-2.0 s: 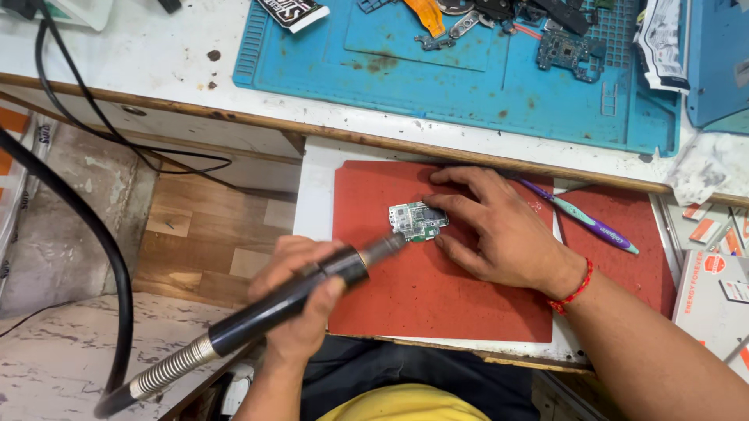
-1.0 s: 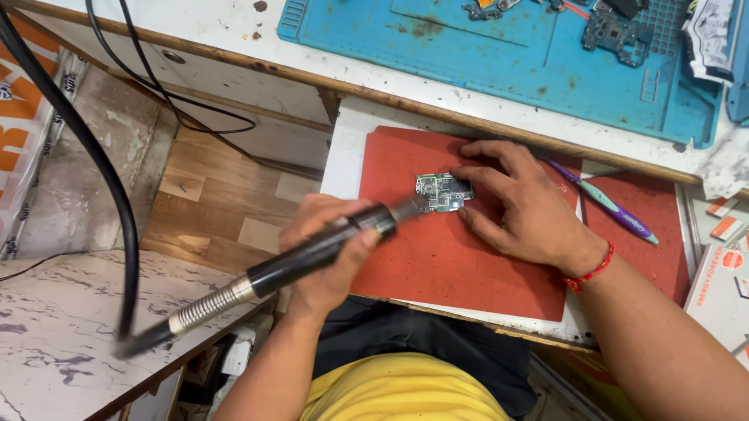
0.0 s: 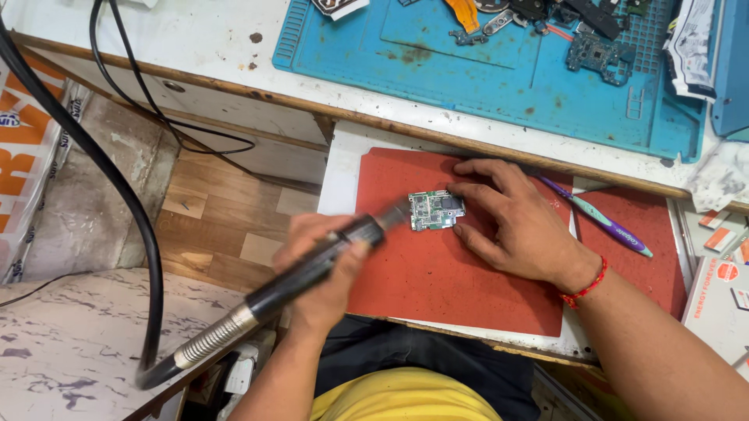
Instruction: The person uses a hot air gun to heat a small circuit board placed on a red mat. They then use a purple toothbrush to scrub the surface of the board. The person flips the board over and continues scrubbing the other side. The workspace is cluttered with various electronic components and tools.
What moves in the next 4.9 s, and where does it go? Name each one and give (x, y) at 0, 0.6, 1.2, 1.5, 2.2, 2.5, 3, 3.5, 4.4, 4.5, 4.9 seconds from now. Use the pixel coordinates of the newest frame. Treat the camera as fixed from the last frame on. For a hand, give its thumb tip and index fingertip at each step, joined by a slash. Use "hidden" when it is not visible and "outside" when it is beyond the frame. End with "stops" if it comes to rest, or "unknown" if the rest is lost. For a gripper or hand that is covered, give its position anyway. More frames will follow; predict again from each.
black hot air gun: (314, 269) (323, 287) (294, 276) (311, 275) (310, 274) (305, 269) (329, 299) (317, 258) outside stops
purple toothbrush: (591, 212) (591, 212) (591, 212) (591, 212) (591, 212) (591, 212) (591, 212) (591, 212) (591, 212) (591, 212) (606, 197)
left hand: (364, 243)/(350, 225) (382, 269)/(370, 242) (343, 242)/(336, 224) (368, 248)/(356, 228) (364, 244)/(352, 224) (355, 238)/(342, 219) (392, 282)/(372, 250) (259, 279)/(268, 251) (144, 42)/(186, 51) (186, 49)/(219, 66) (438, 244)/(426, 188)
right hand: (462, 230)/(452, 187) (463, 233)/(453, 189) (464, 222)/(455, 186) (457, 226)/(449, 196) (454, 225)/(446, 190) (454, 223)/(446, 190) (447, 264)/(448, 191) (471, 250)/(501, 195) (478, 227)/(485, 184) (507, 201)/(509, 175) (592, 235)/(622, 204)

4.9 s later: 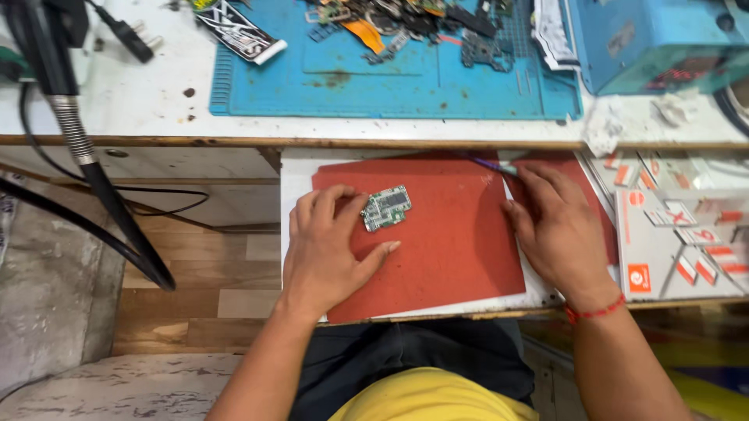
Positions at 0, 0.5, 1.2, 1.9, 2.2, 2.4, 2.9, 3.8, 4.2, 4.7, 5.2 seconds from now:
small green circuit board: (385, 208) (395, 227) (397, 226) (393, 228) (395, 227) (393, 227) (396, 226) (397, 218) (396, 226) (402, 224) (400, 230)
purple toothbrush: (508, 170) (454, 234) (434, 259) (419, 216) (411, 245) (396, 240) (410, 236) (405, 235) (397, 241) (405, 244) (407, 245)
left hand: (390, 245)/(366, 201) (395, 253)/(369, 217) (396, 254)/(372, 224) (400, 259)/(364, 230) (400, 259)/(361, 225) (399, 264)/(361, 230) (402, 257)/(371, 227) (399, 251)/(372, 224) (399, 256)/(364, 217) (406, 259)/(366, 211) (401, 260)/(376, 231)
right hand: (509, 202)/(521, 172) (481, 260)/(453, 216) (446, 271)/(433, 241) (447, 263)/(409, 224) (458, 265)/(415, 226) (440, 266)/(400, 230) (457, 256)/(418, 221) (454, 258)/(412, 229) (449, 245)/(407, 223) (451, 262)/(411, 236) (450, 265)/(415, 232)

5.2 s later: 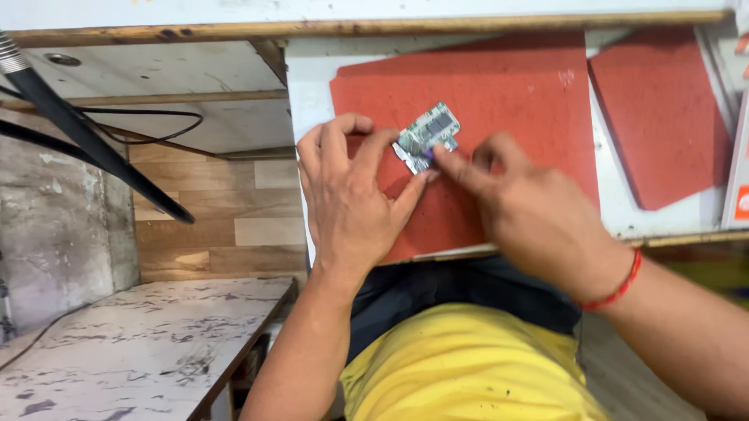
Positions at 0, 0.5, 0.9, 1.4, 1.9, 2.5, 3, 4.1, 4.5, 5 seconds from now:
small green circuit board: (426, 138) (431, 139) (430, 133) (430, 146) (434, 132) (440, 128) (435, 139) (415, 137) (415, 133) (417, 131)
purple toothbrush: (435, 158) (461, 116) (450, 120) (446, 137) (445, 132) (458, 153) (465, 125) (439, 134) (460, 135) (455, 117)
left hand: (426, 178)/(393, 141) (437, 180)/(396, 149) (436, 178)/(395, 147) (439, 178)/(397, 147) (438, 178)/(397, 147) (443, 175)/(403, 144) (442, 172)/(407, 141) (427, 179)/(383, 133) stops
right hand: (491, 182)/(445, 140) (497, 178)/(453, 126) (493, 184)/(453, 132) (498, 167)/(458, 121) (494, 178)/(452, 137) (519, 188)/(465, 139) (509, 164)/(474, 118) (505, 151)/(445, 125) (515, 142)/(447, 131) (509, 148)/(453, 121)

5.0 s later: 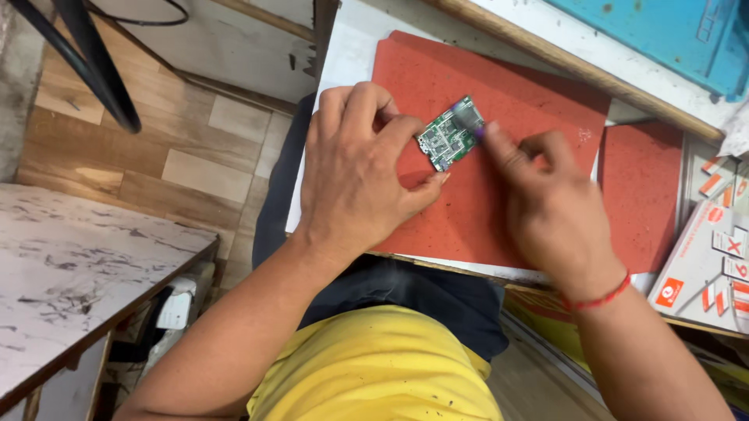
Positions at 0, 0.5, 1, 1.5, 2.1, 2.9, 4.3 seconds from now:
small green circuit board: (451, 133) (450, 136) (453, 124) (456, 142) (462, 119) (468, 112) (473, 106)
purple toothbrush: (483, 136) (497, 129) (456, 150) (455, 163) (477, 120) (466, 119) (462, 132)
left hand: (437, 179)/(417, 136) (441, 173)/(416, 134) (440, 166)/(422, 125) (440, 173)/(423, 133) (446, 161)/(426, 120) (449, 157)/(428, 106) (453, 145)/(445, 82)
right hand: (519, 182)/(482, 138) (533, 176)/(502, 122) (517, 185)/(478, 136) (502, 201)/(473, 157) (519, 173)/(488, 103) (510, 172)/(466, 115) (508, 176)/(477, 116)

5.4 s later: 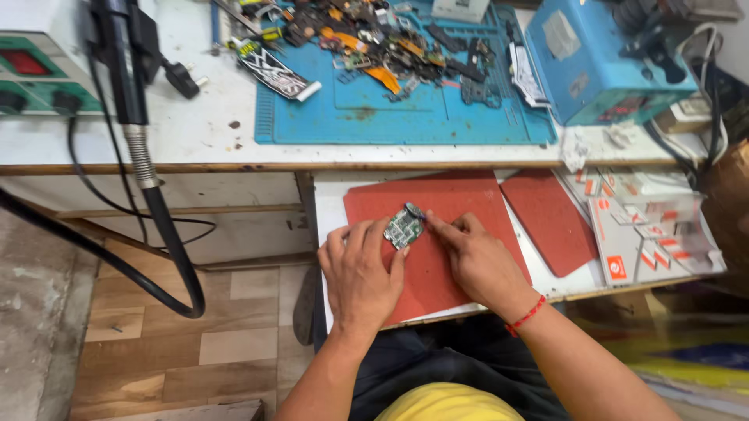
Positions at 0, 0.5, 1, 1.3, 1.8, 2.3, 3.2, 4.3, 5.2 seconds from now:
purple toothbrush: (425, 220) (416, 237) (419, 239) (414, 242) (418, 231) (425, 220) (422, 232) (420, 232) (407, 232)
left hand: (405, 253)/(388, 219) (411, 264)/(384, 230) (405, 262)/(380, 234) (408, 260)/(378, 237) (402, 261)/(379, 229) (402, 258)/(381, 231) (403, 260)/(380, 238) (402, 260)/(380, 238) (403, 263)/(378, 226)
right hand: (449, 252)/(423, 221) (458, 253)/(417, 230) (456, 248)/(416, 222) (456, 258)/(418, 234) (456, 253)/(415, 230) (468, 249)/(429, 219) (467, 242)/(425, 218) (465, 242)/(423, 217) (454, 252)/(412, 229)

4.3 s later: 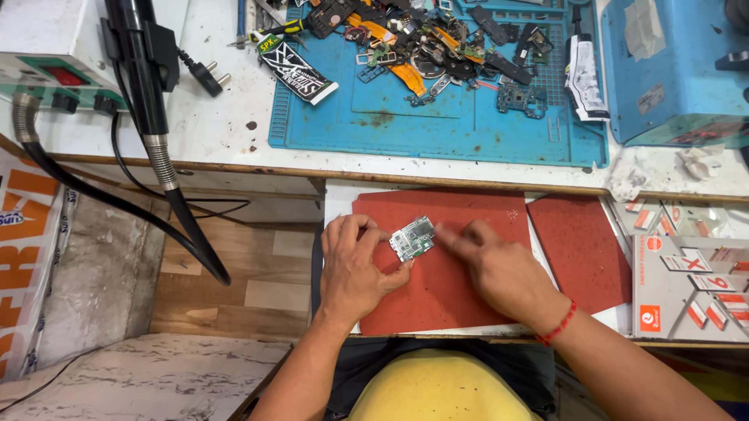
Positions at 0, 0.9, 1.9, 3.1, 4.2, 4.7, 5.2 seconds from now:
purple toothbrush: (433, 237) (419, 235) (428, 259) (409, 251) (430, 251) (425, 253) (414, 253)
right hand: (478, 257)/(439, 223) (463, 265)/(425, 233) (473, 290)/(431, 251) (452, 277)/(417, 244) (472, 274)/(435, 234) (467, 277)/(436, 233) (460, 279)/(422, 240)

